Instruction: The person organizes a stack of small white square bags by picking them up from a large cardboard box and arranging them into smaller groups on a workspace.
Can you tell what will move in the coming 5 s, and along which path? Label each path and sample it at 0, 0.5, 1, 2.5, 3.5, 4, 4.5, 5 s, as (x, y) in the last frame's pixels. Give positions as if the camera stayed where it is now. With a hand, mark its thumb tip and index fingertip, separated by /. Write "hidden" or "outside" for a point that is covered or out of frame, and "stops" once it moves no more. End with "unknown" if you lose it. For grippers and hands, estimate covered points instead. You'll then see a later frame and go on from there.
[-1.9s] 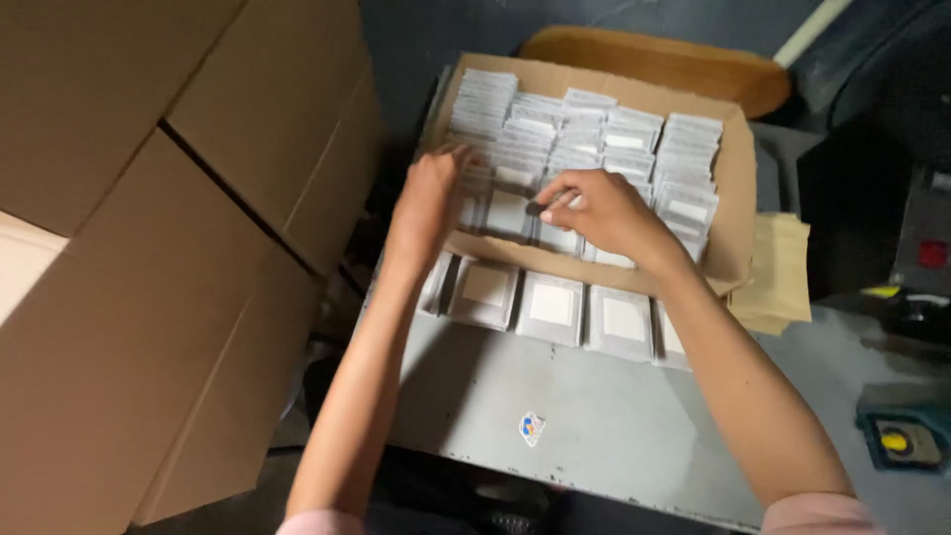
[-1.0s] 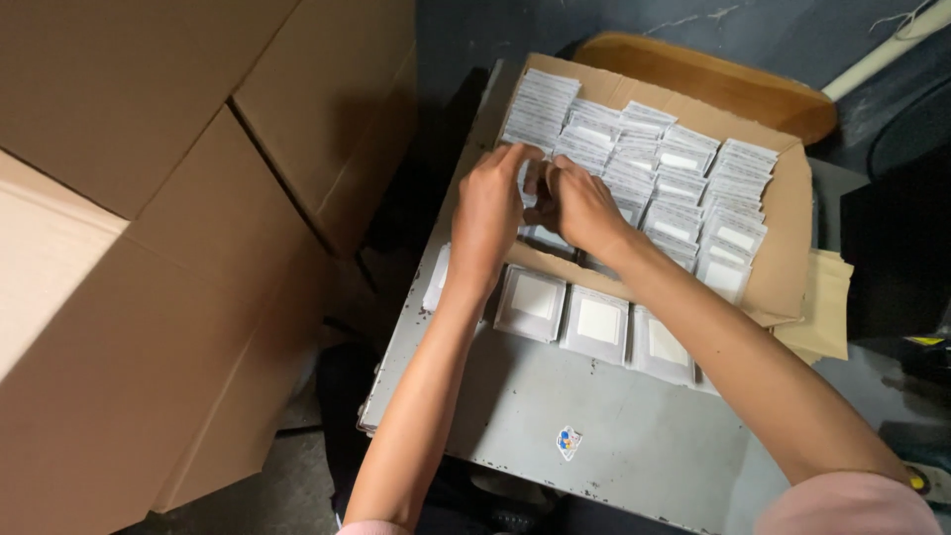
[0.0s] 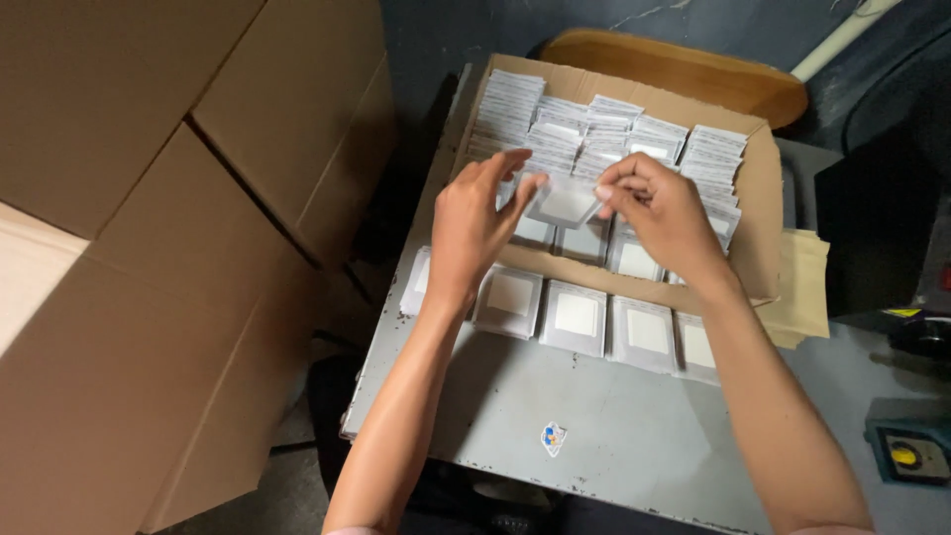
small bunch of white square bags: (563, 199) (591, 204) (610, 186) (595, 179) (604, 205) (599, 208) (599, 210) (598, 188)
left hand: (545, 182)/(528, 157) (569, 190)/(564, 192) (588, 221)/(569, 176) (591, 205)/(547, 195) (593, 204)/(571, 168) (573, 184)/(572, 197) (566, 183)/(568, 198) (571, 180)/(579, 181)
right hand: (601, 192)/(599, 182) (589, 217)/(596, 211) (588, 225)/(600, 190) (610, 202)/(611, 193) (602, 203)/(598, 185) (621, 185)/(609, 197) (621, 181)/(606, 196) (637, 179)/(616, 172)

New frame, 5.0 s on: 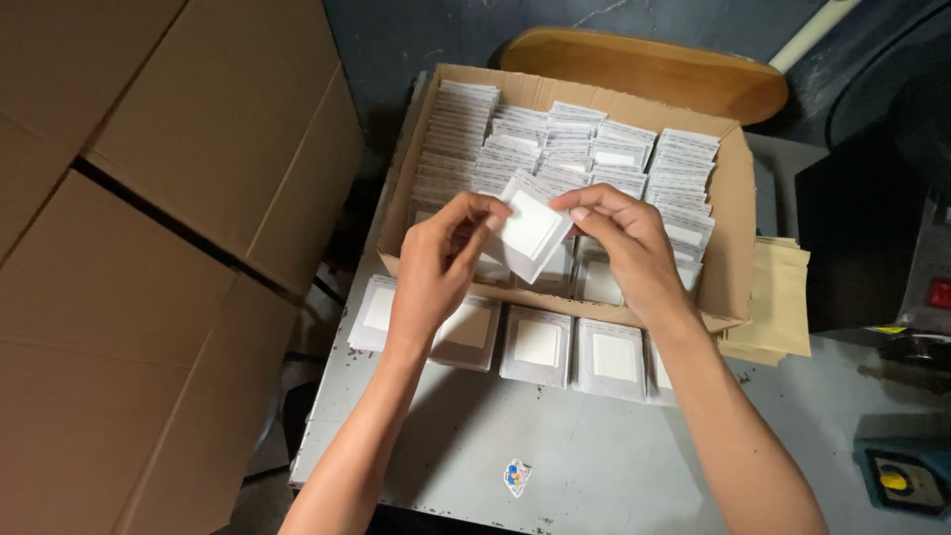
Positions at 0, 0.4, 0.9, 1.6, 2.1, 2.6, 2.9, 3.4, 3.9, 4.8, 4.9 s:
small bunch of white square bags: (529, 226) (527, 222) (532, 239) (510, 210) (539, 253) (539, 248) (551, 236) (541, 229) (529, 214) (521, 225) (521, 222)
left hand: (498, 218)/(508, 219) (504, 261)/(513, 198) (525, 250)/(513, 198) (499, 214)/(480, 188) (524, 269)/(519, 245) (519, 229)/(521, 229) (523, 257)/(513, 269) (529, 240)/(515, 242) (509, 223)/(493, 196) (510, 243)/(496, 187) (521, 252)/(494, 188)
right hand: (577, 210)/(555, 202) (557, 238)/(549, 204) (561, 223)/(571, 241) (555, 215)/(547, 224) (550, 225)/(550, 230) (533, 257)/(552, 253) (544, 235)/(559, 236) (528, 250)/(537, 223) (543, 230)/(523, 234) (535, 256)/(543, 178) (536, 252)/(546, 176)

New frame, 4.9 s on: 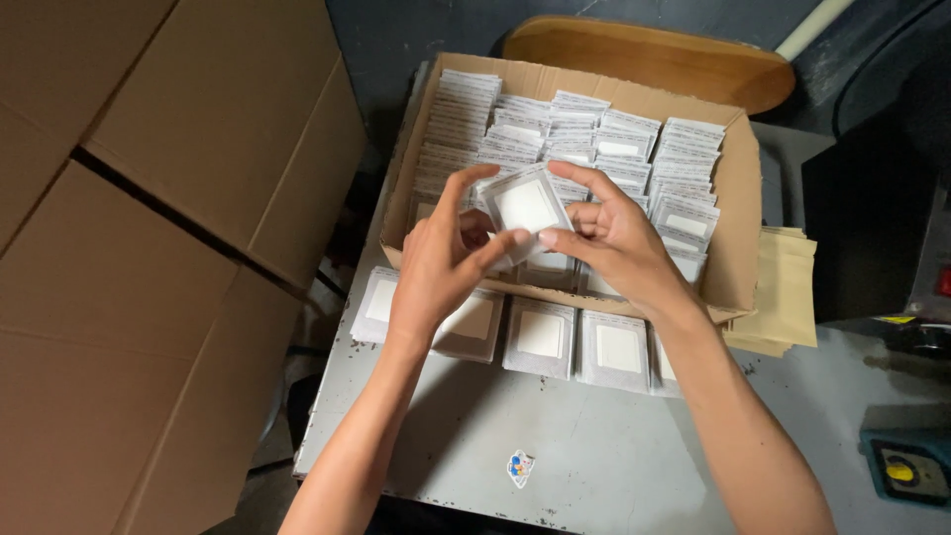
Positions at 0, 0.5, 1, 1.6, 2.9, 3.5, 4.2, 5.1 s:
small bunch of white square bags: (525, 211) (524, 212) (523, 216) (524, 222) (527, 215) (527, 206) (536, 211) (545, 232)
left hand: (524, 241)/(497, 176) (523, 244)/(491, 173) (508, 228)/(472, 163) (503, 226)/(476, 164) (520, 254)/(488, 181) (510, 247)/(484, 181) (500, 235)/(484, 190) (505, 250)/(487, 228)
right hand: (539, 241)/(550, 164) (539, 238)/(550, 160) (550, 236)/(559, 166) (551, 228)/(554, 165) (553, 230)/(566, 170) (546, 245)/(562, 165) (546, 227)/(553, 210) (567, 245)/(577, 221)

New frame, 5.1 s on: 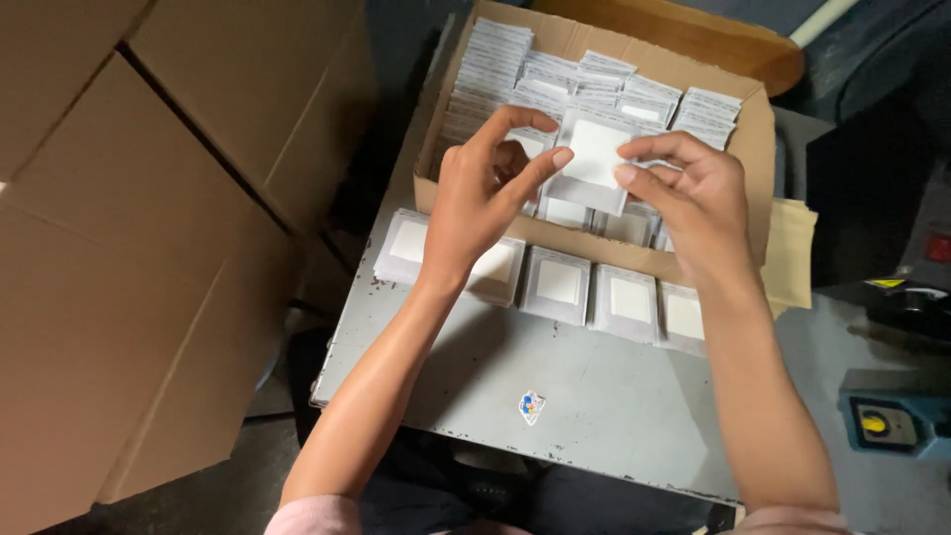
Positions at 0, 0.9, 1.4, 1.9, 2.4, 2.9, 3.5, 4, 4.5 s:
small bunch of white square bags: (593, 159) (569, 285) (569, 287) (563, 284) stops
small bunch of white square bags: hidden (528, 148) (528, 148) (528, 148) (528, 148) (528, 148) (516, 141) (534, 156) (593, 159)
left hand: (572, 156)/(553, 138) (591, 181)/(556, 187) (543, 276)/(543, 264) (543, 282)/(546, 272) (536, 242)/(532, 226) (490, 136)/(512, 116) (482, 142)/(511, 114) (533, 127)/(508, 83) (603, 170)/(592, 107)
right hand: (615, 170)/(625, 149) (608, 295)/(616, 267) (594, 330)/(596, 294) (585, 331)/(590, 304) (638, 306)/(638, 297) (590, 184)/(581, 153) (555, 163)/(539, 143) (555, 136)/(559, 120) (613, 120)/(614, 117)

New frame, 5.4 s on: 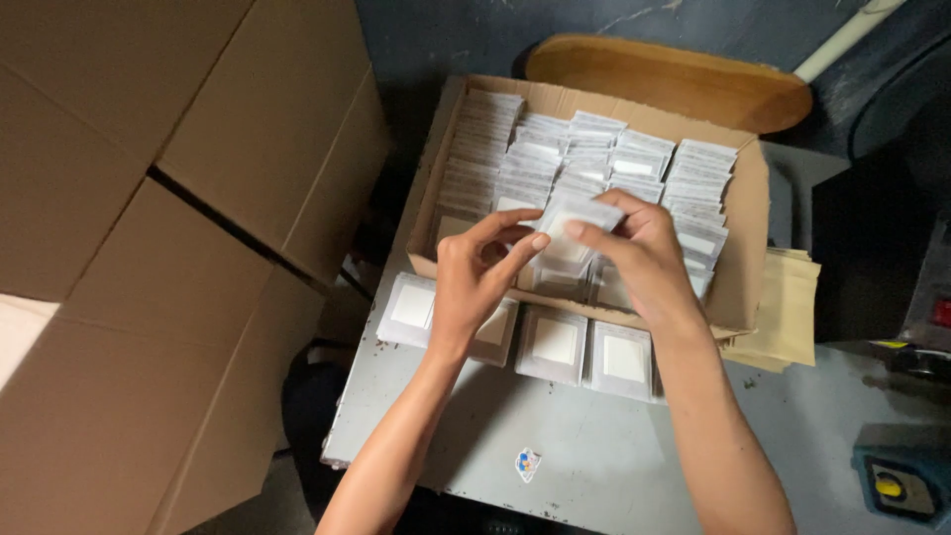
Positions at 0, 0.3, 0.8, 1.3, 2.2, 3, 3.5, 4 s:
small bunch of white square bags: (572, 230) (552, 234) (560, 207) (567, 218) (542, 219) (564, 215) (570, 254) (547, 224)
left hand: (549, 243)/(540, 219) (533, 223)/(532, 224) (547, 237)/(518, 192) (547, 230)/(536, 218) (535, 233)/(519, 218) (544, 237)/(515, 199) (543, 237)/(531, 231) (552, 237)/(538, 227)
right hand: (562, 228)/(577, 223) (532, 262)/(551, 252) (540, 244)/(551, 214) (556, 228)/(562, 210) (540, 234)/(555, 239) (557, 222)/(560, 207) (568, 265)/(557, 176) (560, 240)/(570, 181)

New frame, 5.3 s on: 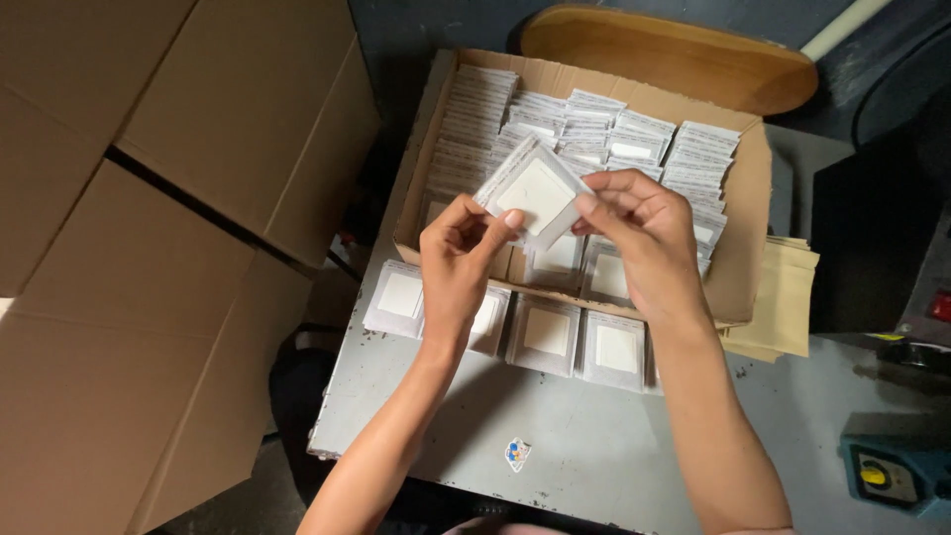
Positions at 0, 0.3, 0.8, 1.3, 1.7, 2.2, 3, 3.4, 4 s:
small bunch of white square bags: (535, 195) (541, 212) (540, 206) (534, 214) (516, 227) (477, 273) (370, 340) stops
left hand: (528, 212)/(511, 227) (516, 210)/(518, 225) (546, 246)/(482, 166) (507, 224)/(473, 171) (502, 243)/(454, 184) (445, 277)/(416, 248) (338, 350)/(320, 320) (327, 332)/(323, 309) (332, 342)/(328, 316)
right hand: (581, 201)/(585, 184) (566, 216)/(573, 194) (558, 210)/(579, 157) (554, 219)/(574, 159) (542, 237)/(569, 171) (514, 280)/(542, 262) (398, 348)/(400, 338) (401, 345)/(395, 330) (393, 371)/(387, 342)

